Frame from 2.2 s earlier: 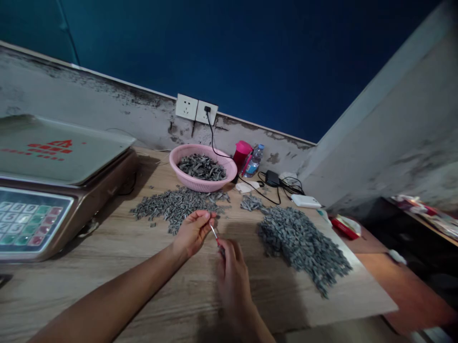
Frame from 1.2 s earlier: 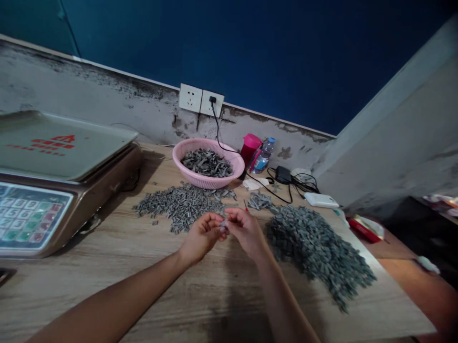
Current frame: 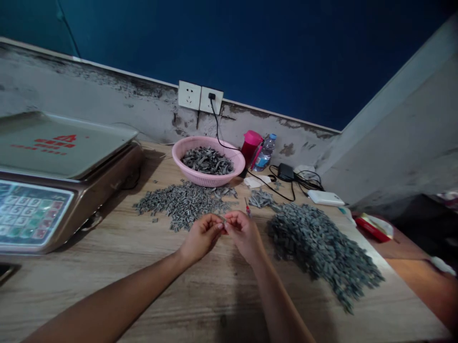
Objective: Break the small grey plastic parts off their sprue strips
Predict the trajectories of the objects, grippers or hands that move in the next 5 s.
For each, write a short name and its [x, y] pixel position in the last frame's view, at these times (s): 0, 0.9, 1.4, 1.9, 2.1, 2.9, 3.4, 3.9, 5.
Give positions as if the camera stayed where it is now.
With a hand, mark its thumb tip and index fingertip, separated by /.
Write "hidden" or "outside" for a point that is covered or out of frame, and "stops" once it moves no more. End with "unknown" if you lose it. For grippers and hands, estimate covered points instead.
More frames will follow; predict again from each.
small grey strip piece: [223, 221] [222, 216] [220, 225] [221, 223] [221, 222] [221, 222] [222, 223] [284, 230] hidden
left hand: [226, 224]/[223, 226] [219, 224]/[223, 227] [221, 228]/[225, 224] [219, 224]/[223, 220] [219, 224]/[222, 220] [219, 223]/[223, 221] [217, 222]/[221, 223] [222, 233]/[228, 232] [206, 209]/[211, 209]
right hand: [225, 223]/[225, 217] [220, 227]/[223, 213] [224, 224]/[225, 213] [225, 222]/[227, 214] [226, 221]/[229, 212] [224, 219]/[229, 214] [224, 221]/[227, 212] [287, 228]/[283, 224] [254, 196]/[255, 197]

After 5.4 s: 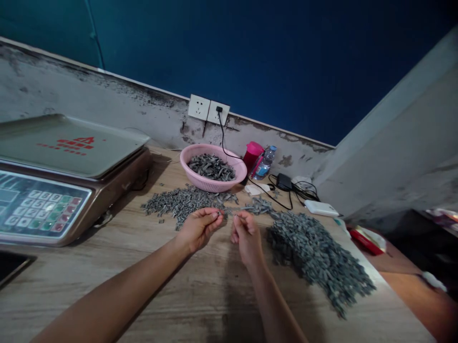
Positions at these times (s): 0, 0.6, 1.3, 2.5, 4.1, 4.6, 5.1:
small grey strip piece: [233, 214] [229, 224] [226, 219] [226, 226] hidden hidden [233, 233]
left hand: [217, 215]/[218, 211] [232, 234]/[225, 230] [223, 219]/[218, 216] [225, 226]/[223, 216] unknown
right hand: [235, 216]/[236, 217] [230, 220]/[230, 221] [232, 224]/[229, 220] [231, 228]/[231, 218] unknown

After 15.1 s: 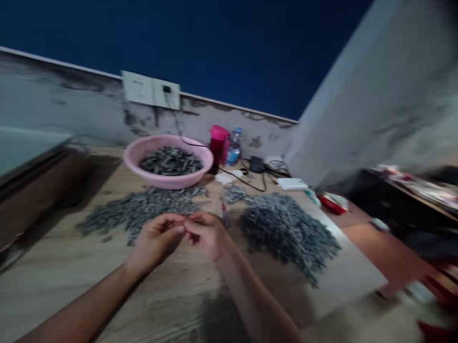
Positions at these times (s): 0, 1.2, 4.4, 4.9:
left hand: [183, 227]/[184, 220] [177, 224]/[177, 212] unknown
right hand: [179, 223]/[183, 221] [180, 224]/[181, 211] unknown

